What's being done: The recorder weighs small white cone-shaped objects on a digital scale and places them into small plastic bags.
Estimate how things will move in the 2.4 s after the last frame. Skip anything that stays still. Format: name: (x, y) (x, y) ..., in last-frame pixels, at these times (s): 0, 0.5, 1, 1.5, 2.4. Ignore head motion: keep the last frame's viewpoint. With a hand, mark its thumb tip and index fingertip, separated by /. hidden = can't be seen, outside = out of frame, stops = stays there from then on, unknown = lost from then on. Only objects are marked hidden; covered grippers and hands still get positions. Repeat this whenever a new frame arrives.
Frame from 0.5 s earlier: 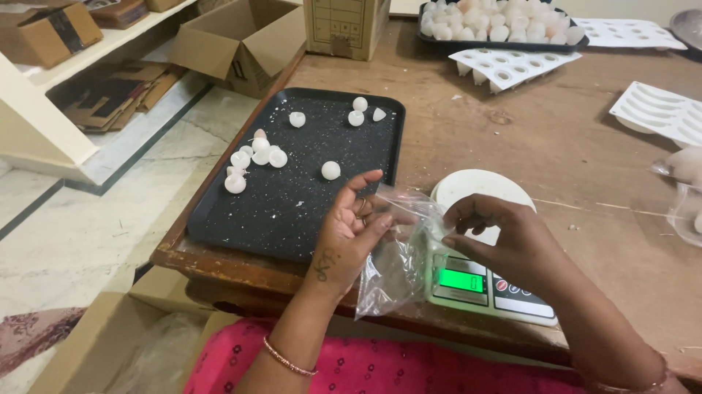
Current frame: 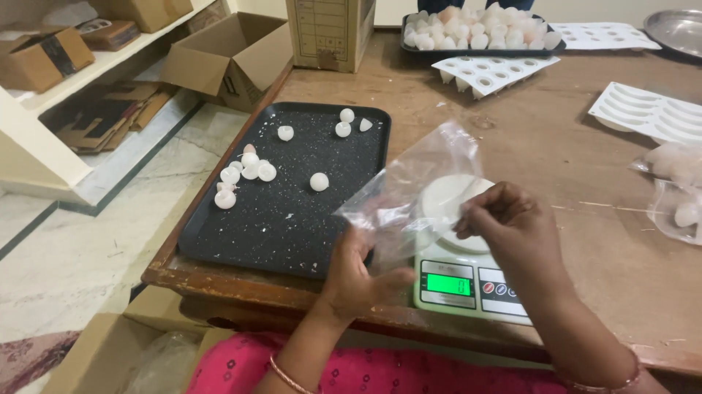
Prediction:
small clear plastic bag: (415, 188) (396, 182) (387, 319) (351, 314) hidden
left hand: (405, 282)/(392, 193) (331, 201)/(309, 177) (399, 271)/(394, 254) (363, 258)/(365, 261) (383, 316)/(378, 309)
right hand: (465, 207)/(470, 211) (470, 216)/(471, 214) (445, 275)/(414, 256) (415, 200)/(401, 190) (249, 182)/(242, 152)

